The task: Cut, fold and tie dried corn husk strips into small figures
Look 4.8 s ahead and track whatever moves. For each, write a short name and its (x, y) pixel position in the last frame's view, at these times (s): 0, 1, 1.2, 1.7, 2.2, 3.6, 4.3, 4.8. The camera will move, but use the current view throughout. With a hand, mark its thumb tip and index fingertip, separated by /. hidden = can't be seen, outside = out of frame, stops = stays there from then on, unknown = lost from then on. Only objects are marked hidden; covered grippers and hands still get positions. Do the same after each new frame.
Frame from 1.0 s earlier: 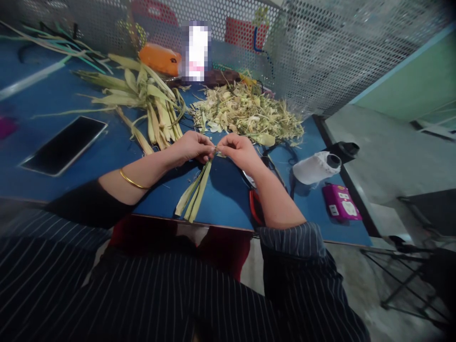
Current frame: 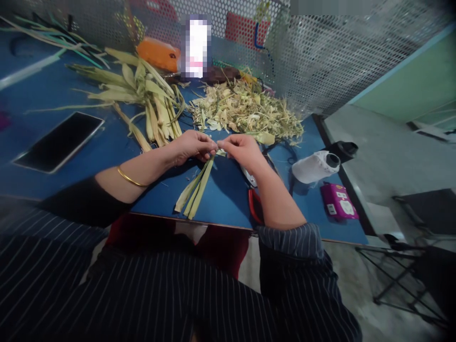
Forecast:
tied bunch of corn husk strips: (202, 179) (203, 175) (203, 174) (205, 179) (193, 174) (194, 169) (194, 158) (194, 166)
left hand: (219, 149)/(215, 151) (218, 148)/(215, 146) (218, 150)/(214, 146) (218, 152)/(216, 149) (216, 153)/(215, 150) (214, 142)/(216, 143) (203, 134)/(200, 139) (212, 133)/(211, 137)
right hand: (218, 143)/(222, 150) (218, 148)/(223, 154) (219, 147)/(222, 149) (219, 152)/(213, 144) (217, 159)/(216, 155) (218, 146)/(221, 149) (225, 141)/(226, 144) (217, 139)/(220, 146)

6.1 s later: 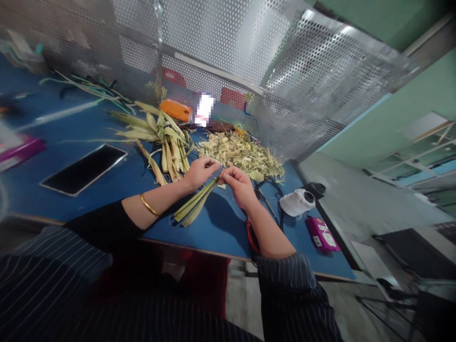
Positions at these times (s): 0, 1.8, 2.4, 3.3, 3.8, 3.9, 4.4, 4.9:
tied bunch of corn husk strips: (200, 198) (206, 151) (210, 151) (215, 159) (216, 156) (213, 156) (200, 180) (197, 180)
red and yellow handled scissors: (249, 221) (252, 218) (250, 222) (229, 200) (235, 194) (238, 191) (237, 206) (239, 204)
left hand: (224, 166)/(219, 171) (220, 162)/(215, 163) (217, 161)/(216, 162) (216, 164)/(216, 168) (218, 165)/(216, 168) (220, 164)/(217, 167) (214, 159)/(217, 164) (213, 163)/(214, 165)
right hand: (224, 175)/(224, 178) (258, 231)/(261, 222) (248, 237)/(247, 218) (254, 202)/(220, 199) (238, 192)/(225, 192) (235, 194)/(230, 192) (241, 197)/(242, 197) (223, 163)/(220, 158)

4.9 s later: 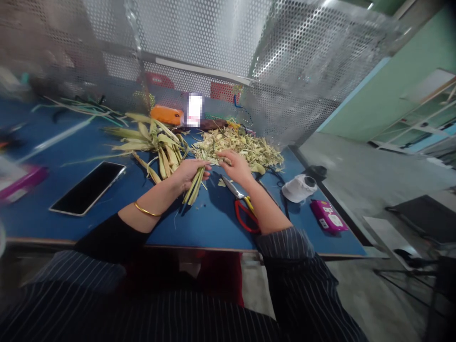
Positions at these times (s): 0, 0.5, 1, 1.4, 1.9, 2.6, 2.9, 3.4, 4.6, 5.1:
tied bunch of corn husk strips: (197, 182) (221, 168) (212, 183) (201, 137) (219, 146) (223, 157) (219, 163) (208, 163) stops
left hand: (209, 164)/(210, 165) (209, 154)/(209, 169) (228, 176)/(227, 155) (217, 157)/(213, 162) (219, 165)/(217, 168) (227, 179)/(224, 184) (226, 177)/(224, 180) (212, 161)/(214, 164) (215, 165)/(216, 167) (217, 168)/(216, 171)
right hand: (220, 162)/(216, 157) (241, 147)/(243, 151) (226, 155)/(228, 161) (217, 161)/(215, 164) (210, 175)/(212, 181) (219, 165)/(226, 168) (223, 161)/(227, 165) (218, 167)/(217, 169) (224, 164)/(225, 164) (219, 165)/(223, 171)

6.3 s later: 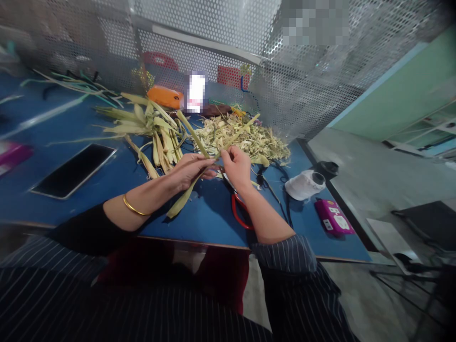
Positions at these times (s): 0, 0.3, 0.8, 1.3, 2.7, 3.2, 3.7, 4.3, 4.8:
tied bunch of corn husk strips: (210, 161) (210, 161) (214, 165) (203, 152) (198, 156) (221, 151) (206, 152) (195, 159) (193, 163)
left hand: (218, 160)/(216, 164) (214, 160)/(215, 162) (224, 177)/(219, 179) (211, 151)/(212, 158) (206, 148)/(205, 151) (230, 150)/(229, 153) (214, 150)/(213, 154) (201, 151)/(202, 156) (203, 155)/(202, 158)
right hand: (223, 150)/(229, 162) (221, 151)/(225, 163) (213, 160)/(217, 166) (221, 149)/(224, 148) (210, 161)/(211, 156) (164, 189)/(150, 186) (197, 169)/(201, 145) (198, 169)/(205, 181) (194, 181)/(186, 174)

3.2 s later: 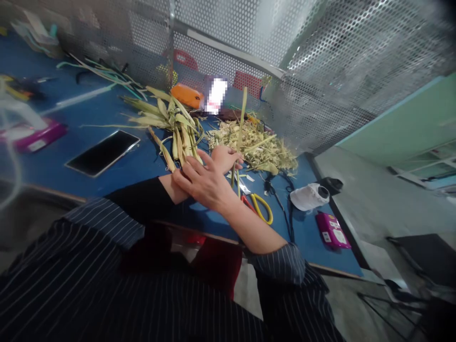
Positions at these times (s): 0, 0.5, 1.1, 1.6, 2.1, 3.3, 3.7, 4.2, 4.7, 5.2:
tied bunch of corn husk strips: (238, 154) (225, 153) (214, 158) (213, 161) (226, 172) (216, 165) (222, 165) (228, 162) (218, 162) (231, 165)
left hand: (246, 154)/(244, 157) (232, 152)/(231, 155) (221, 151)/(220, 156) (222, 155)/(221, 158) (232, 175)/(230, 179) (224, 166)/(222, 165) (227, 164)/(226, 166) (229, 164)/(226, 165) (223, 157)/(218, 153) (233, 170)/(233, 169)
right hand: (186, 181)/(173, 176) (221, 167)/(227, 146) (217, 168)/(220, 179) (212, 177)/(205, 170) (232, 159)/(234, 154) (209, 181)/(203, 181) (230, 160)/(230, 169) (232, 157)/(233, 168) (220, 172)/(215, 169) (235, 157)/(241, 171)

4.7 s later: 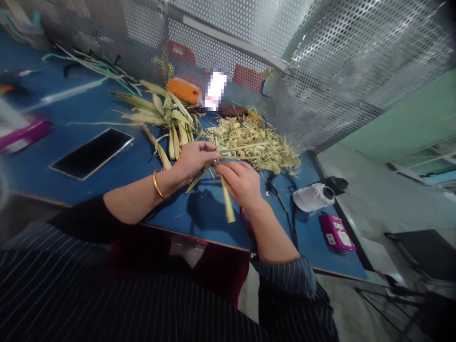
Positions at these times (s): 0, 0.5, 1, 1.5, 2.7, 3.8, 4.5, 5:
tied bunch of corn husk strips: (217, 162) (231, 166) (221, 157) (221, 158) (219, 157) (219, 158) (222, 159) (224, 160)
left hand: (222, 157)/(217, 152) (233, 171)/(233, 170) (223, 156)/(220, 153) (225, 159)/(222, 155) (220, 152)/(216, 151) (222, 155)/(217, 155) (222, 156)/(218, 155) (226, 162)/(224, 160)
right hand: (219, 173)/(214, 170) (236, 157)/(241, 171) (234, 165)/(230, 168) (233, 166)/(230, 158) (236, 169)/(233, 159) (243, 159)/(237, 169) (232, 167)/(232, 181) (230, 164)/(234, 181)

